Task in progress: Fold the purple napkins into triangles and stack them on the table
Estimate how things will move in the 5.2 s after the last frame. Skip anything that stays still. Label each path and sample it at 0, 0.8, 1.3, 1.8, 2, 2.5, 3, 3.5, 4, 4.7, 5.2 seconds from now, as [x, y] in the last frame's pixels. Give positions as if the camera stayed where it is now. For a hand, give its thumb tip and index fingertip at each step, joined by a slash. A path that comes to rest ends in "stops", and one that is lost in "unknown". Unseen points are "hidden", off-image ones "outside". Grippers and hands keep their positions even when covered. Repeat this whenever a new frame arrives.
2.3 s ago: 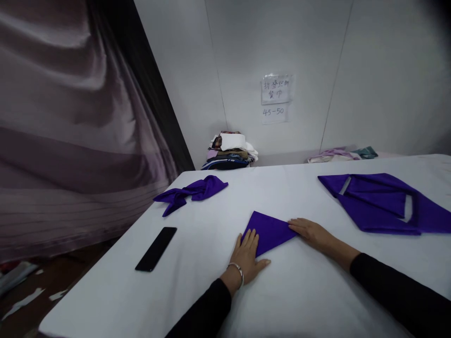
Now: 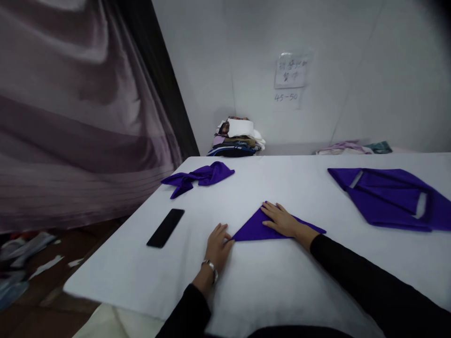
left hand: [231, 240]/[232, 241] [228, 234]/[229, 238] [248, 229]/[249, 223] [272, 230]/[259, 212] [275, 232]/[261, 212] unknown
right hand: [263, 223]/[260, 208] [263, 221]/[259, 206] [263, 222]/[260, 208] [262, 222]/[259, 208] [263, 220]/[259, 206] [264, 217]/[262, 204] [269, 215]/[264, 203] [288, 238]/[282, 215] [295, 246]/[289, 218] [264, 217]/[263, 204] [266, 220]/[262, 205]

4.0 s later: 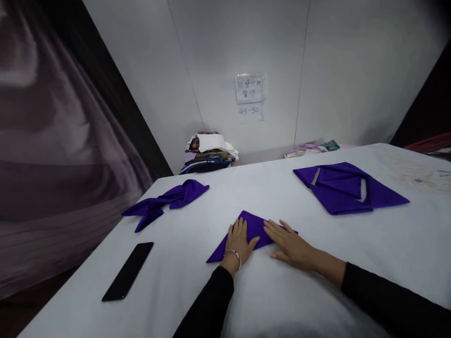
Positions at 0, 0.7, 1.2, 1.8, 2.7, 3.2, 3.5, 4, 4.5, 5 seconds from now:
folded purple napkin: [250, 234] [249, 236] [248, 238] [251, 238] [252, 250] [261, 246] [261, 243] stops
left hand: [257, 237]/[246, 222] [241, 240]/[238, 227] [222, 253]/[223, 245] [227, 258]/[226, 246] [237, 254]/[242, 249] [241, 247]/[242, 236] [242, 245]/[242, 237] [241, 244]/[241, 237] [241, 243]/[241, 237] [235, 243]/[234, 235]
right hand: [273, 256]/[264, 228] [242, 232]/[240, 217] [244, 235]/[240, 219] [242, 269]/[233, 241] [255, 294]/[237, 281] [269, 233]/[265, 237] [267, 230]/[267, 229] [269, 221]/[268, 223] [272, 220]/[268, 210] [273, 218]/[269, 208]

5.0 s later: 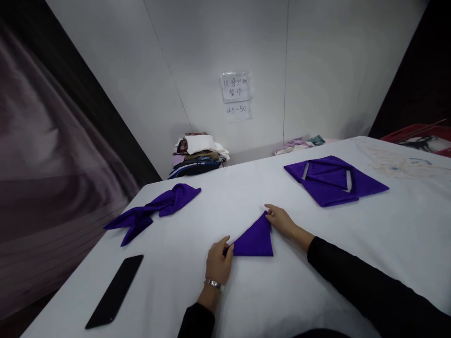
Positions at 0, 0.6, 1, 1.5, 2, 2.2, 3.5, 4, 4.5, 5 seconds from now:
left hand: [231, 245]/[230, 237] [228, 246]/[228, 238] [229, 242]/[230, 235] [260, 244]/[252, 227] [260, 245]/[254, 228] [260, 244]/[253, 227] [269, 258]/[251, 237] [245, 268]/[237, 253] [234, 254]/[234, 251] [233, 256]/[235, 251]
right hand: [267, 215]/[263, 206] [268, 212]/[265, 215] [268, 213]/[265, 214] [266, 211]/[263, 210] [248, 228]/[245, 216] [250, 223]/[249, 210] [252, 225]/[250, 213] [252, 226]/[251, 213] [254, 218]/[252, 206] [260, 226]/[253, 216]

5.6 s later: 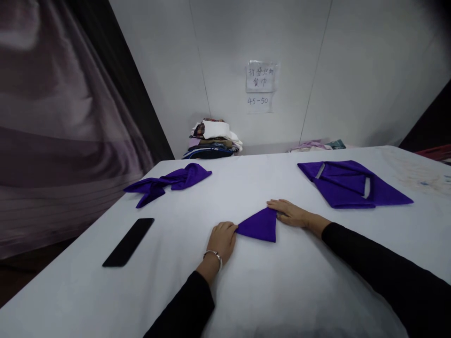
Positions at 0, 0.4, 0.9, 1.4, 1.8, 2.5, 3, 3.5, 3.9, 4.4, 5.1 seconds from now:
folded purple napkin: [261, 226] [252, 213] [251, 214] [248, 216] [248, 216] [249, 215] [248, 213] [246, 212] [249, 211] [250, 211] [253, 229]
left hand: [233, 233]/[240, 227] [229, 219]/[232, 216] [226, 222]/[228, 223] [223, 226]/[225, 227] [223, 229]/[225, 227] [253, 222]/[250, 209] [255, 223]/[246, 207] [252, 223]/[245, 207] [251, 223]/[244, 207] [248, 200]/[245, 193] [246, 219]/[247, 217]
right hand: [279, 217]/[267, 206] [274, 213]/[266, 208] [276, 211]/[274, 215] [259, 234]/[252, 214] unknown

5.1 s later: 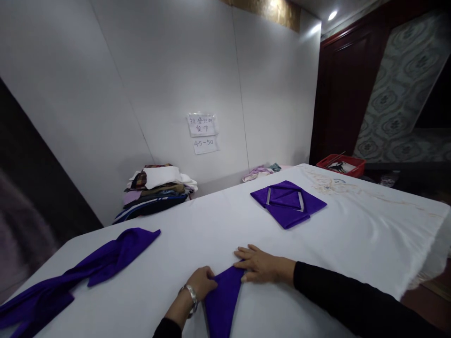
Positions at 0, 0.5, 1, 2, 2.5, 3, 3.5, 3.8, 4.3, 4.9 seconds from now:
folded purple napkin: [223, 297] [223, 301] [223, 284] [250, 246] [260, 213] stops
left hand: [214, 285]/[214, 280] [232, 271]/[226, 275] [220, 255]/[215, 266] [238, 233]/[238, 236] [243, 243]/[241, 240] [244, 245]/[243, 241] stops
right hand: [244, 285]/[233, 267] [243, 279]/[233, 265] [242, 251]/[243, 236] [255, 242]/[249, 229] [261, 213]/[259, 205] [258, 218]/[252, 208] [256, 220]/[249, 210] [258, 219]/[250, 210] [256, 220]/[249, 210] [245, 211]/[249, 204]

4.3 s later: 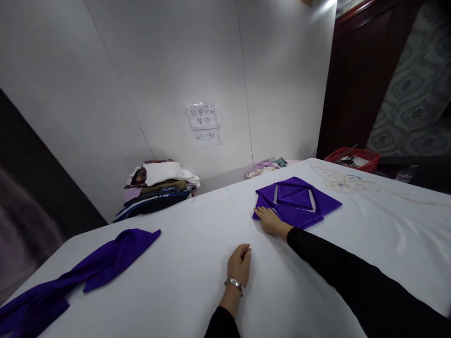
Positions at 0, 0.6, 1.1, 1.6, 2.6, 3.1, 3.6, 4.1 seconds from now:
left hand: [251, 250]/[251, 247] [251, 250]/[251, 247] [250, 250]/[250, 247] [251, 250]/[250, 247] [250, 251]/[251, 247] [250, 251]/[251, 248] [249, 251]/[251, 249] [182, 271]/[186, 266]
right hand: [262, 221]/[254, 209] [251, 211]/[255, 202] [255, 223]/[255, 210] [264, 245]/[263, 227] [263, 223]/[260, 213] [252, 213]/[254, 202] [246, 228]/[246, 215] [232, 308]/[219, 290]

